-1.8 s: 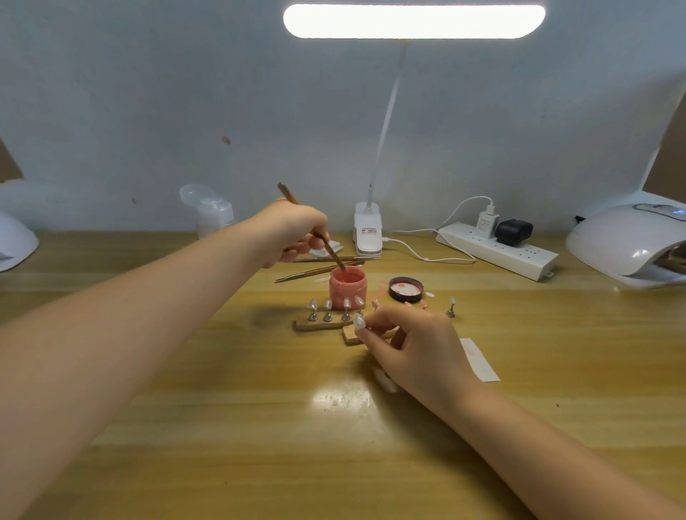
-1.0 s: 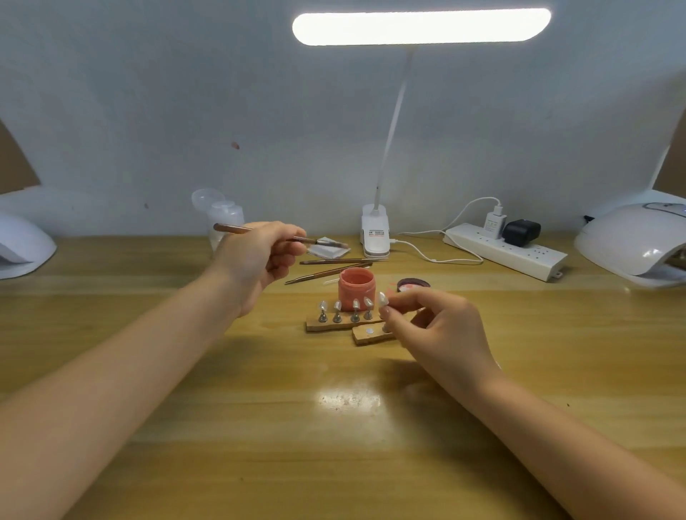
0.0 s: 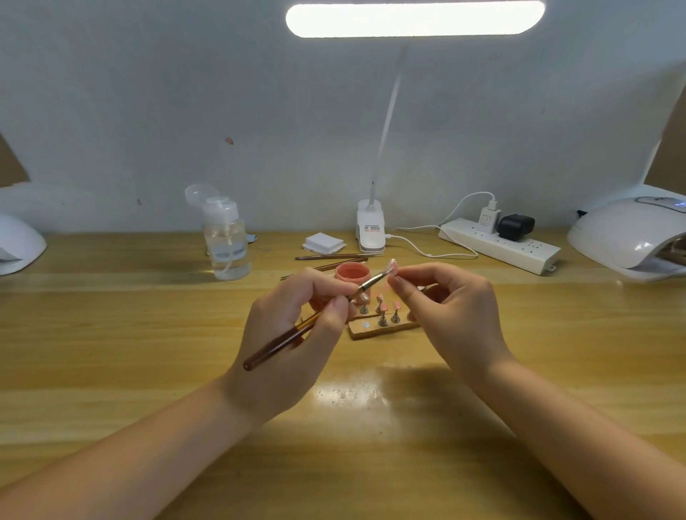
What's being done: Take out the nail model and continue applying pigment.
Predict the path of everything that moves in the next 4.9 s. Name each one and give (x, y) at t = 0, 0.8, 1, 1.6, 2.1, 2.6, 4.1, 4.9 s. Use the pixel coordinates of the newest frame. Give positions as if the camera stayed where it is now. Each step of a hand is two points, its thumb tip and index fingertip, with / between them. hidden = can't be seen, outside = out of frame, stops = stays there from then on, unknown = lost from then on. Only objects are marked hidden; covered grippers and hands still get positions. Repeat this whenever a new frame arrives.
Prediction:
brown nail art brush: (315, 319) (318, 296) (332, 311) (328, 309) (322, 323) (320, 318) (335, 220) (295, 222)
pink nail tip on metal stand: (393, 269) (402, 264) (404, 264) (401, 265) (402, 265) (397, 269) (378, 301) (375, 301)
left hand: (347, 294)/(363, 288) (353, 277)/(357, 256) (361, 295)/(376, 286) (347, 284)/(367, 273) (366, 302)/(381, 291) (341, 299)/(356, 277) (342, 214)/(338, 231) (298, 219)/(307, 231)
right hand: (391, 282)/(392, 266) (397, 271)/(395, 265) (399, 267)/(396, 263) (394, 272)/(392, 264) (398, 274)/(397, 264) (397, 278)/(395, 264) (378, 308)/(375, 304) (377, 310)/(372, 303)

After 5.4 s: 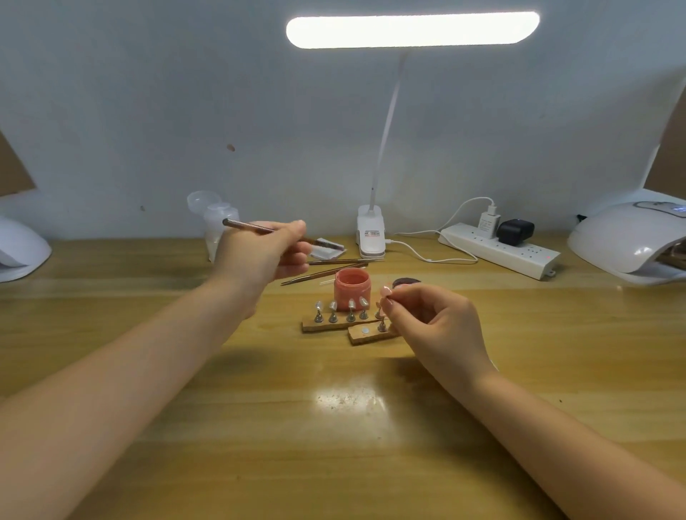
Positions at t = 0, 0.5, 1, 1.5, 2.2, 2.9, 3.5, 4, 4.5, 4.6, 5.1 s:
brown nail art brush: (283, 235) (319, 309) (326, 309) (310, 321) (312, 318) (312, 320) (315, 320) (314, 318) (313, 319) (310, 321) (307, 312)
pink nail tip on metal stand: (386, 295) (396, 271) (397, 271) (396, 273) (395, 273) (391, 277) stops
left hand: (303, 225)/(304, 236) (358, 288)/(361, 272) (362, 287)/(368, 279) (345, 294)/(359, 300) (348, 293)/(360, 297) (349, 292)/(361, 295) (349, 295)/(357, 301) (346, 296)/(358, 301) (348, 293)/(357, 296) (342, 296)/(354, 301) (344, 285)/(354, 287)
right hand: (384, 303)/(381, 297) (392, 281)/(389, 274) (394, 279)/(389, 274) (392, 282)/(388, 276) (393, 282)/(390, 275) (391, 287)/(387, 278) (387, 286)/(385, 280) (388, 289)/(385, 282) (386, 286)/(386, 278) (388, 284)/(388, 278) (387, 281)/(383, 277)

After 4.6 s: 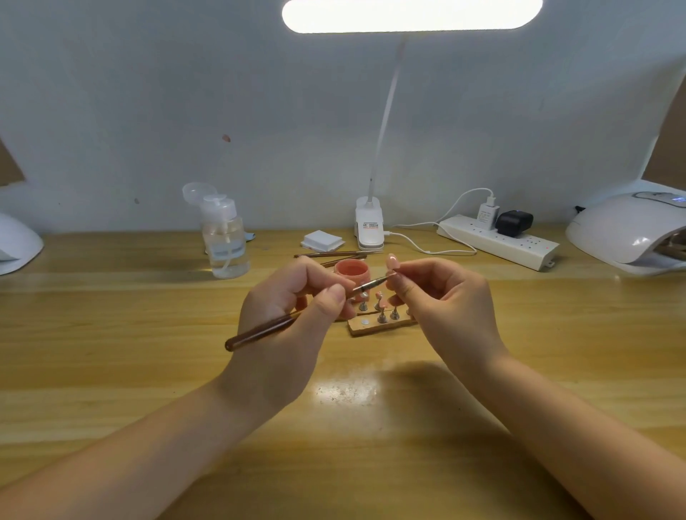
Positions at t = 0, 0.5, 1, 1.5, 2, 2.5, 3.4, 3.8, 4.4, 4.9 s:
brown nail art brush: (310, 311) (306, 302) (311, 305) (308, 295) (316, 307) (313, 312) (311, 308) (310, 308) (312, 296) (318, 307)
left hand: (343, 286)/(354, 291) (344, 275)/(354, 276) (339, 280)/(355, 286) (337, 268)/(351, 266) (352, 283)/(360, 281) (350, 284)/(359, 288) (347, 285)/(354, 287) (342, 287)/(355, 289) (339, 274)/(353, 271) (349, 286)/(360, 284)

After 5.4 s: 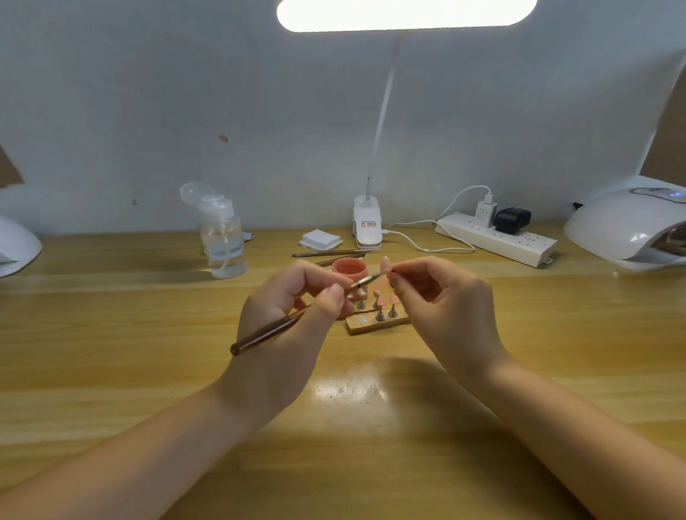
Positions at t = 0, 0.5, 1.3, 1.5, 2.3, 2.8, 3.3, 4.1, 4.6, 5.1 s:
brown nail art brush: (309, 311) (308, 296) (297, 292) (301, 289) (305, 304) (313, 315) (309, 319) (295, 311) stops
pink nail tip on metal stand: (386, 267) (384, 267) (394, 266) (390, 269) (391, 279) (388, 281) (386, 282) (404, 276) (364, 313) (369, 318)
left hand: (346, 286)/(355, 287) (339, 274)/(349, 277) (318, 271)/(338, 279) (317, 272)/(331, 272) (329, 281)/(339, 281) (336, 294)/(351, 298) (332, 297)/(346, 300) (319, 288)/(332, 291) (307, 284)/(319, 285) (309, 289)/(322, 290)
right hand: (390, 279)/(388, 267) (387, 282)/(383, 272) (391, 278)/(389, 273) (388, 280)/(388, 275) (388, 291)/(385, 282) (385, 294)/(382, 285) (385, 294)/(383, 285) (398, 285)/(401, 282) (363, 311)/(362, 315) (368, 312)/(388, 327)

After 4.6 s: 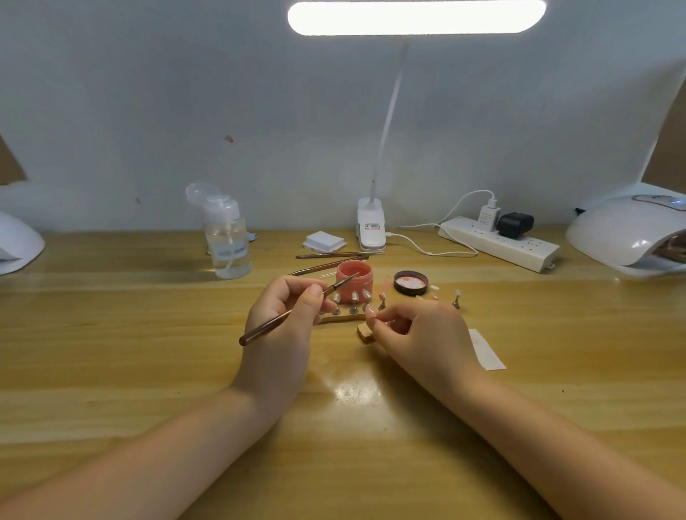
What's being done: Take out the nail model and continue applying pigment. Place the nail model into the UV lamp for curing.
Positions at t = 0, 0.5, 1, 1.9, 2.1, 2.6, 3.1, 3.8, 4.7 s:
brown nail art brush: (300, 308) (301, 311) (299, 312) (323, 285) (393, 273) (556, 283) (552, 288) (539, 285) (531, 283)
pink nail tip on metal stand: (371, 316) (376, 321) (375, 321) (414, 240) (518, 216) hidden hidden hidden hidden
wooden holder with pink nail tips: (370, 331) (370, 331) (403, 324) (461, 250) (558, 237) outside (679, 262) (673, 251) hidden
left hand: (314, 286)/(327, 287) (316, 291)/(329, 292) (317, 291)/(330, 292) (339, 262)/(355, 262) (406, 255)/(421, 255) (575, 267)/(585, 275) (566, 271)/(582, 280) (553, 268)/(572, 267) (541, 265)/(556, 269)
right hand: (368, 314)/(367, 318) (374, 315)/(393, 330) (441, 316)/(434, 299) (502, 265)/(508, 264) (604, 259)/(608, 257) outside (685, 272)/outside outside (664, 226)/(680, 207)

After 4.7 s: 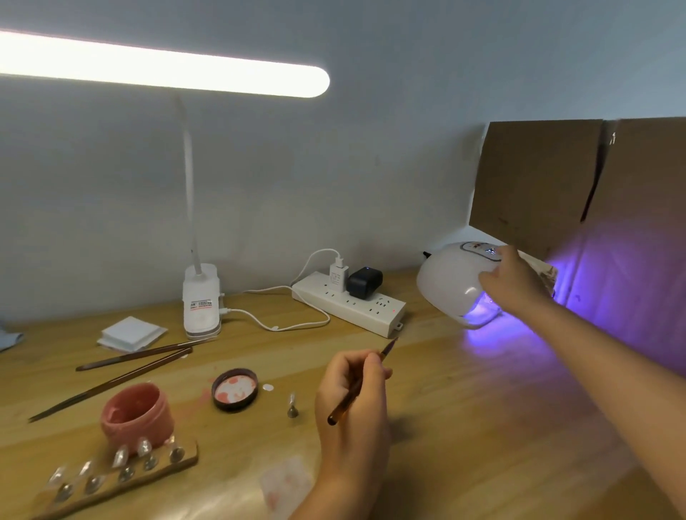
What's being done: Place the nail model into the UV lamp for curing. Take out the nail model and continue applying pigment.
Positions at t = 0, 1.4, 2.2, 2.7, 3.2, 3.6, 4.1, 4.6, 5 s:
brown nail art brush: (362, 381) outside (120, 348) (57, 338) (13, 370) outside outside outside outside
wooden holder with clear nail tips: (120, 479) (121, 490) (98, 516) stops
clear nail tip on metal stand: (175, 450) (182, 451) (175, 463) (175, 463) (175, 463) (177, 462) (173, 463) (159, 432) (145, 405)
left hand: (372, 354)/(384, 361) (3, 443)/(21, 443) (135, 354)/(126, 360) (76, 345)/(93, 351) (33, 369)/(52, 378) (26, 387)/(36, 395) outside outside outside
right hand: (485, 276)/(495, 256) (170, 457)/(190, 425) (156, 484)/(180, 442) (155, 479)/(181, 444) (157, 478)/(181, 446) (159, 476)/(181, 444) (161, 468)/(168, 442) (158, 442)/(156, 439) (148, 421)/(146, 393)

